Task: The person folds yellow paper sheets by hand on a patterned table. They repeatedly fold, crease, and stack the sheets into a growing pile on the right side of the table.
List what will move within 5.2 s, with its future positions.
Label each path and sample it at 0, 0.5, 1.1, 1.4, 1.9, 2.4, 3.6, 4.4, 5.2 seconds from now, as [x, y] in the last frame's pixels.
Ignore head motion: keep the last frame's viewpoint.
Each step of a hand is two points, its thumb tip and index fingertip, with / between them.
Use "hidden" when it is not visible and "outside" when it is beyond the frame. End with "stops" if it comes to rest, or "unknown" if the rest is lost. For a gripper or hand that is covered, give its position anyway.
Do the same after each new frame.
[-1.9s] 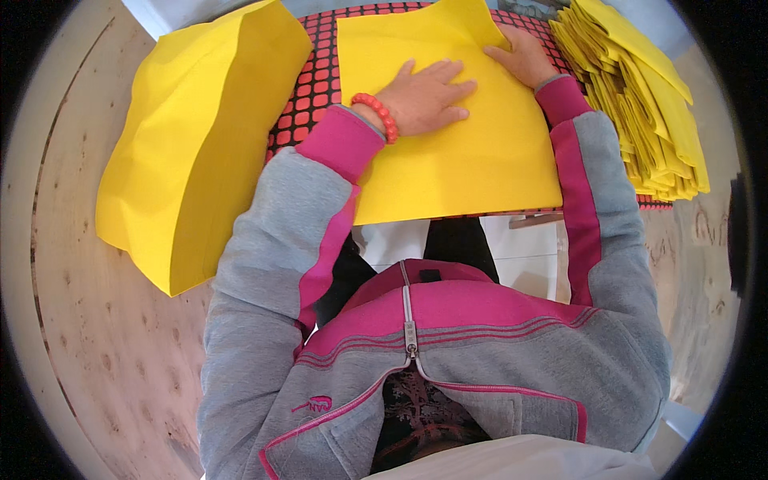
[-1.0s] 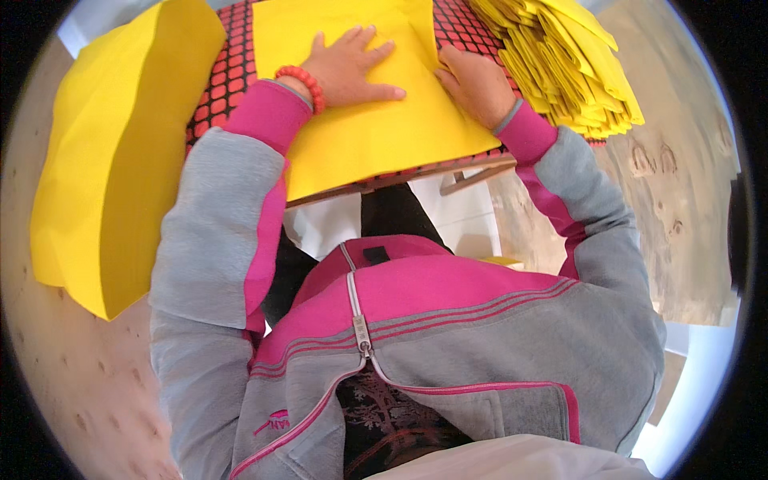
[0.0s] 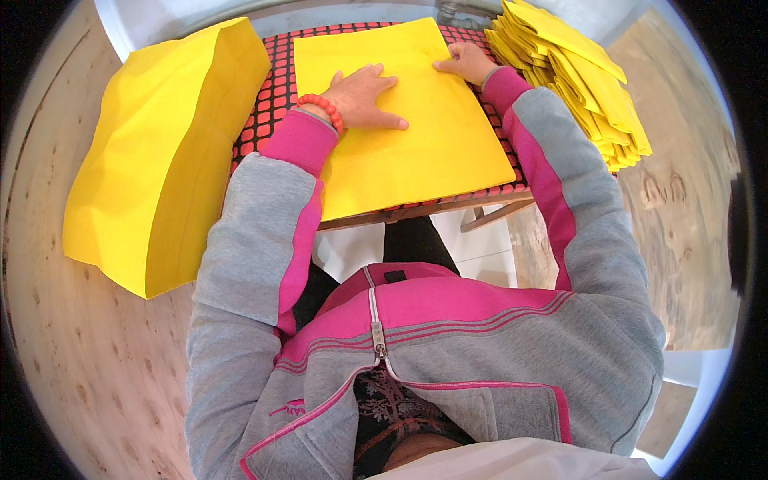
yellow paper sheets: [396, 114] [398, 112] [396, 111] [402, 120] [406, 117] [403, 119] [408, 118] [404, 124] [411, 116]
left hand: [402, 126]/[392, 81] [386, 122]/[375, 77] [387, 119]/[375, 81] [394, 123]/[386, 84] [393, 123]/[385, 85] [394, 128]/[387, 89] [391, 130]/[379, 88] [395, 130]/[399, 100] [388, 110]/[380, 87]
right hand: [432, 59]/[442, 62] [435, 47]/[437, 55] [436, 47]/[437, 51] [435, 59]/[430, 53] [475, 77]/[471, 90] [470, 96]/[473, 99] [430, 49]/[433, 45] [441, 68]/[439, 55] [477, 97]/[478, 89]

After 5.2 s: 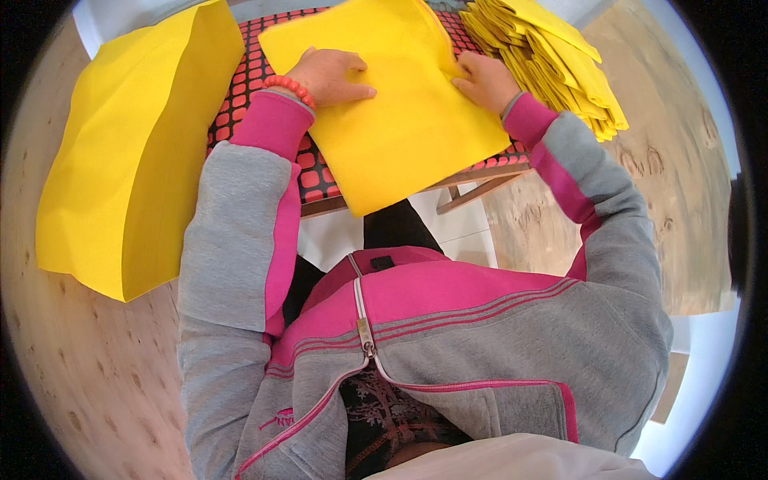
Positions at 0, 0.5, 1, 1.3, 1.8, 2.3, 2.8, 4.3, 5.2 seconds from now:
yellow paper sheets: [390, 96] [391, 101] [390, 98] [390, 97] [378, 85] [360, 88] [366, 108] [373, 91] [375, 84]
left hand: [367, 90]/[358, 68] [368, 94]/[358, 69] [359, 79]/[345, 57] [354, 77]/[343, 55] [345, 68]/[327, 42] [413, 176]/[399, 123] [392, 143]/[395, 122] [262, 154]/[263, 152] [251, 122]/[245, 123]
right hand: [455, 77]/[456, 69] [418, 29]/[419, 38] [409, 34]/[413, 37] [410, 32]/[412, 36] [432, 43]/[424, 43] [436, 73]/[431, 69] [447, 100]/[436, 92] [490, 122]/[482, 111] [472, 86]/[475, 81]

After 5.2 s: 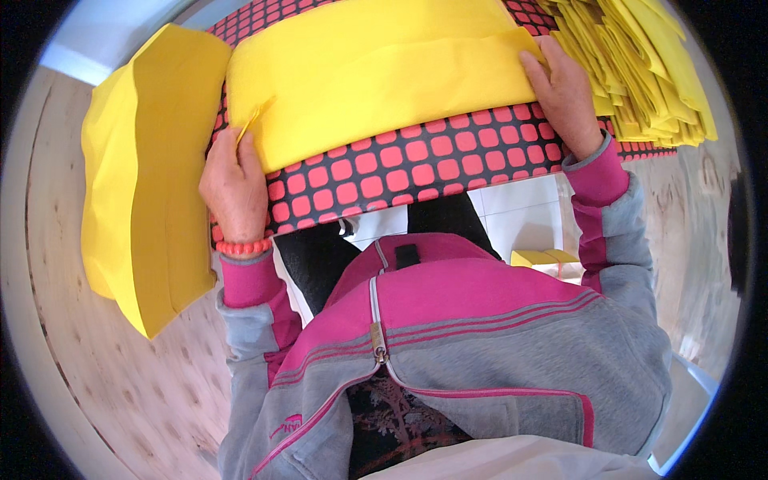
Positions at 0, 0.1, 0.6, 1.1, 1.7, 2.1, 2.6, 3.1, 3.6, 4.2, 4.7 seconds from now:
yellow paper sheets: [382, 66] [383, 69] [393, 74] [365, 78] [352, 97] [391, 92] [378, 83] [379, 83] [378, 78] [354, 95] [371, 87]
left hand: [246, 135]/[242, 134] [245, 137]/[240, 136] [240, 140]/[241, 137] [242, 143]/[224, 131] [242, 185]/[204, 146] [242, 184]/[212, 149] [234, 185]/[205, 149] stops
right hand: [523, 54]/[528, 47] [524, 57]/[528, 37] [525, 67]/[534, 40] [539, 67]/[539, 45] [540, 69]/[542, 45] [543, 81]/[547, 48] [542, 82]/[548, 49] [540, 79]/[547, 47] [543, 82]/[548, 46] [549, 89]/[552, 47] [535, 85]/[539, 47]

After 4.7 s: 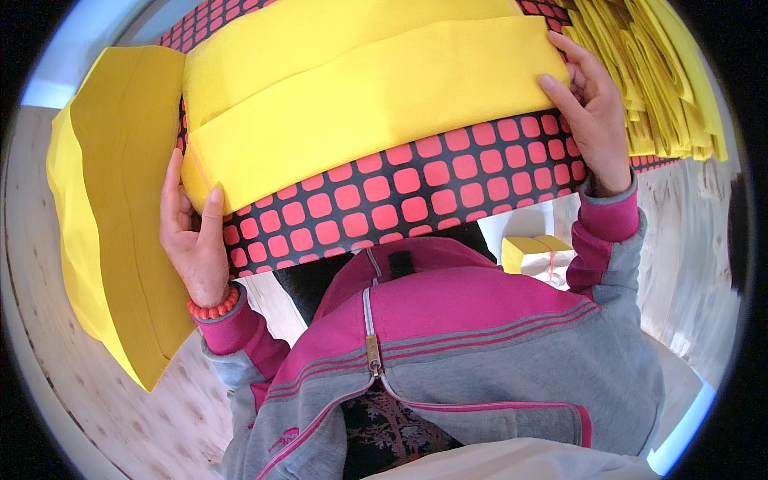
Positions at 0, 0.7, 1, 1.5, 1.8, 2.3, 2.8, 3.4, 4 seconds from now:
yellow paper sheets: [366, 74] [372, 71] [352, 94] [354, 87] [360, 73] [355, 71] [344, 62] [341, 74] [367, 85]
left hand: [214, 189]/[180, 153] [217, 182]/[183, 143] [220, 179]/[184, 143] [220, 184]/[187, 145] [217, 181]/[189, 142] [221, 179]/[193, 140] [448, 181]/[429, 107] [440, 172]/[400, 97] [386, 179]/[362, 111]
right hand: [542, 76]/[547, 36] [541, 78]/[547, 44] [546, 71]/[548, 38] [549, 71]/[549, 40] [539, 61]/[544, 35] [534, 48]/[541, 22] [537, 49]/[543, 27] [541, 60]/[554, 29] [420, 163]/[450, 90]

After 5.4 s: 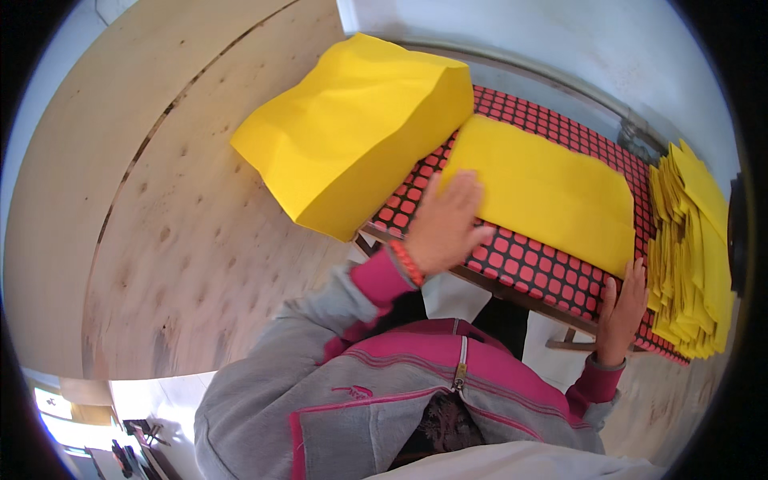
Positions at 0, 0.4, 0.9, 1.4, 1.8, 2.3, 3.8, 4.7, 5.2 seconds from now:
yellow paper sheets: [546, 192] [543, 191] [537, 193] [542, 194] [554, 203] [551, 195] [554, 246] [529, 263] [545, 243]
left hand: [486, 233]/[481, 187] [530, 281]/[540, 229] [477, 260]/[466, 195] [463, 254]/[459, 193] [465, 232]/[467, 188] [503, 212]/[526, 198] [523, 265]/[541, 269] [477, 226]/[488, 224] [504, 171]/[517, 155]
right hand: [608, 282]/[626, 257] [549, 279]/[560, 245] [602, 295]/[623, 268] [598, 296]/[625, 266] [596, 288]/[626, 263] [596, 282]/[626, 261] [507, 326]/[522, 312] [548, 299]/[549, 288] [510, 254]/[513, 246]

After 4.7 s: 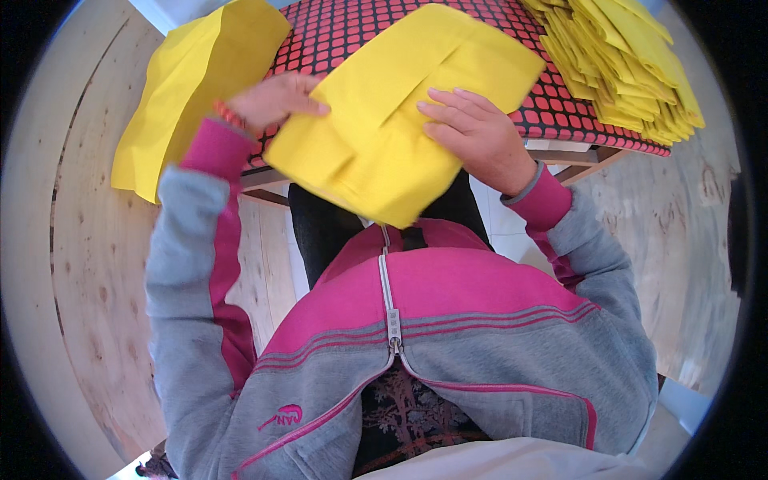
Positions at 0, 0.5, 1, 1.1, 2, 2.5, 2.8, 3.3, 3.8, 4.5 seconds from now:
yellow paper sheets: [402, 114] [418, 91] [391, 90] [388, 90] [404, 63] [398, 63] [395, 65] [389, 66] stops
left hand: [327, 110]/[345, 105] [343, 54]/[353, 35] [333, 130]/[338, 101] [321, 131]/[331, 108] [291, 96]/[290, 88] [291, 92]/[289, 91] [291, 92]/[286, 91] [287, 91]/[284, 91] [272, 94]/[269, 94] [280, 91]/[273, 82]
right hand: [445, 137]/[437, 125] [373, 115]/[370, 106] [379, 116]/[378, 110] [395, 115]/[393, 110] [526, 63]/[522, 56] [523, 57]/[527, 60] [522, 57]/[524, 59] [520, 55]/[520, 56] [504, 53]/[507, 35] [517, 52]/[517, 35]

